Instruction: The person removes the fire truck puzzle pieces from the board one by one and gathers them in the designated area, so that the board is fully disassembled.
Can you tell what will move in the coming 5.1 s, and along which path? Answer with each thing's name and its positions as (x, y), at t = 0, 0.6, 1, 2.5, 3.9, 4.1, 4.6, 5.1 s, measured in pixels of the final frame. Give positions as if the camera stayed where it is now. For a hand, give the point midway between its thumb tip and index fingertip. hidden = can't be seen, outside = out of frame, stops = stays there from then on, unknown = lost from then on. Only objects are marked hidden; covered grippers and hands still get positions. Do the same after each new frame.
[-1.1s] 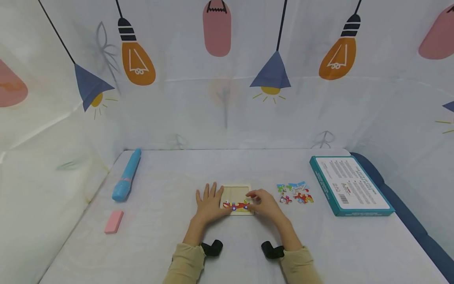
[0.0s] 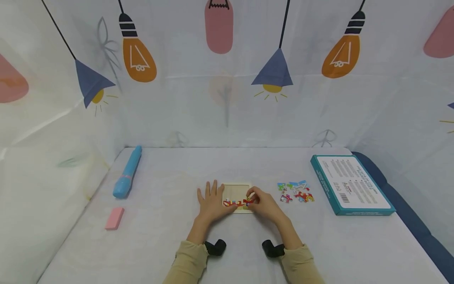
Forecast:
red and yellow puzzle piece with wheel: (248, 204) (271, 198) (293, 200) hidden (314, 212) stops
red and yellow puzzle piece with wheel: (237, 204) (237, 204) (237, 204) (237, 204) (234, 206) (234, 206) (235, 206) (255, 199)
right hand: (248, 204) (272, 198) (295, 199) (298, 196) (236, 211) (236, 213) (236, 210) (253, 201)

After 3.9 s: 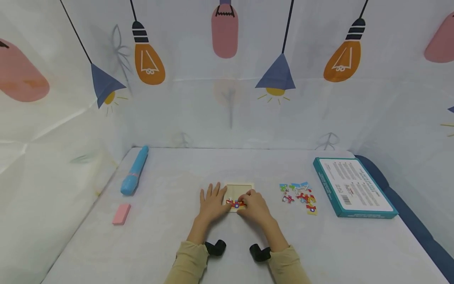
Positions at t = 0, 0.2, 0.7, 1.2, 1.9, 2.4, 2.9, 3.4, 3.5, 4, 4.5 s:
red and yellow puzzle piece with wheel: (237, 205) (237, 205) (238, 204) (258, 198) (288, 206) (301, 208) stops
right hand: (239, 210) (239, 211) (238, 209) (255, 200) (290, 209) (303, 212) (289, 201) (258, 196) (253, 197) (233, 206) (232, 207)

